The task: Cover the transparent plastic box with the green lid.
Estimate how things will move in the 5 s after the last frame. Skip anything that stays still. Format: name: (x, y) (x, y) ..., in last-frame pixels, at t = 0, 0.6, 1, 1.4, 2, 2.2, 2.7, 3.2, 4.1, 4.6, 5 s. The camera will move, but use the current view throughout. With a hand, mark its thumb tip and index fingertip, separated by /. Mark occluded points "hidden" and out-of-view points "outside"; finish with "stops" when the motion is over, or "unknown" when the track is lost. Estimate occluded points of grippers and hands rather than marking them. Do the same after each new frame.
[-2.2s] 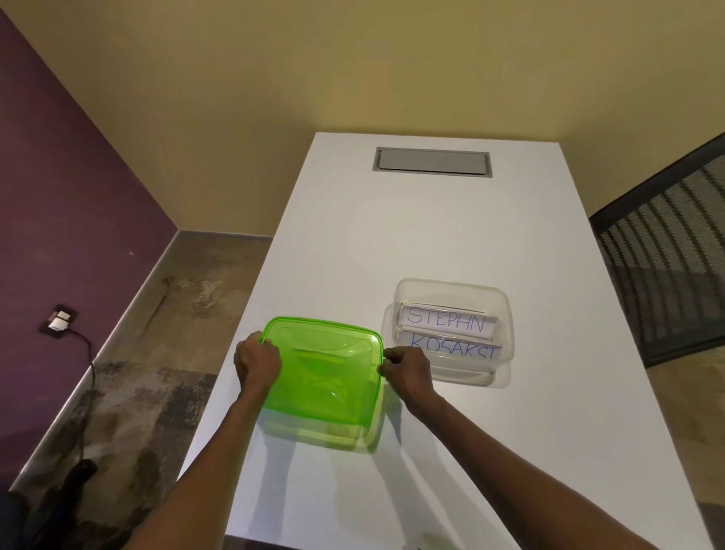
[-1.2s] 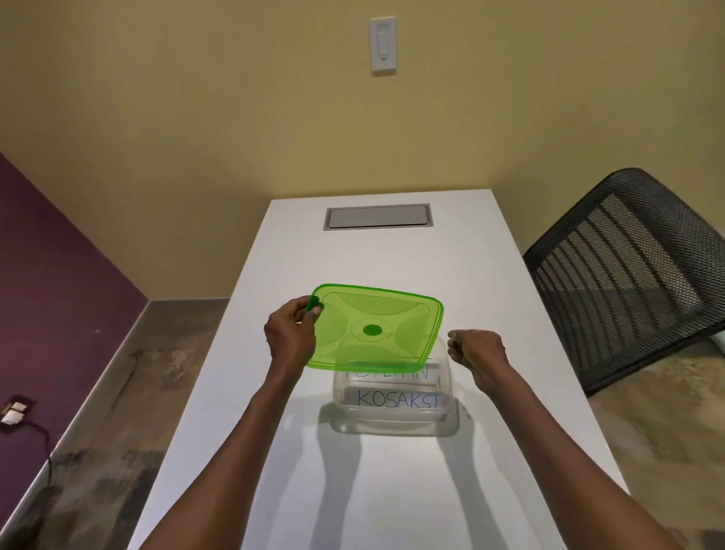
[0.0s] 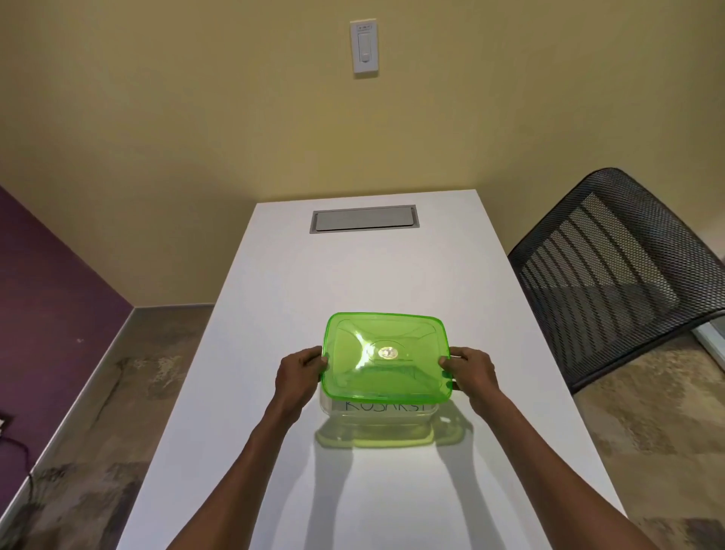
green plastic lid: (386, 357) (377, 373) (380, 373) stops
left hand: (325, 362)/(334, 357) (318, 382)/(326, 372) (321, 378)/(324, 368) (321, 380)/(322, 369) (330, 401)/(331, 406) (330, 409)/(324, 408) (331, 397)/(309, 394) (395, 395)/(354, 355) (393, 397)/(336, 360) stops
right hand: (441, 363)/(444, 355) (430, 378)/(435, 365) (430, 382)/(436, 371) (429, 376)/(437, 360) (427, 408)/(433, 400) (427, 407)/(434, 398) (426, 392)/(443, 401) (418, 330)/(428, 350) (345, 337)/(353, 336) (329, 340)/(346, 340) (331, 341)/(350, 336)

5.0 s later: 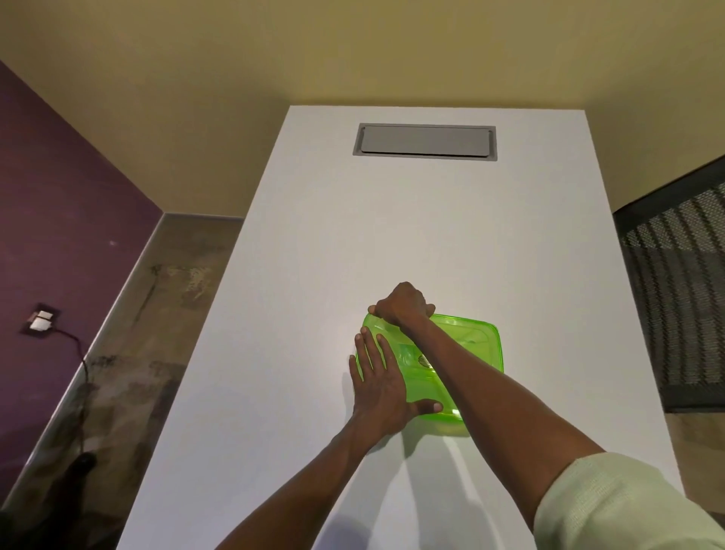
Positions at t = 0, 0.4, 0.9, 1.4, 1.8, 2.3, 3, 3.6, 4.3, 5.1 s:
left hand: (445, 405)/(378, 337) (444, 404)/(378, 336) (407, 387)/(365, 338) (363, 393)/(360, 389) (363, 392)/(361, 392) (367, 392)/(348, 369) (463, 413)/(438, 359) (455, 399)/(426, 350) (459, 383)/(442, 318) (422, 355)/(406, 315)
right hand: (371, 309)/(394, 303) (370, 309)/(389, 313) (400, 353)/(402, 342) (368, 391)/(375, 393) (375, 380)/(377, 369) (433, 404)/(430, 410) (488, 415)/(495, 416) (489, 369)/(512, 388) (480, 321)/(497, 329) (436, 358)/(460, 324)

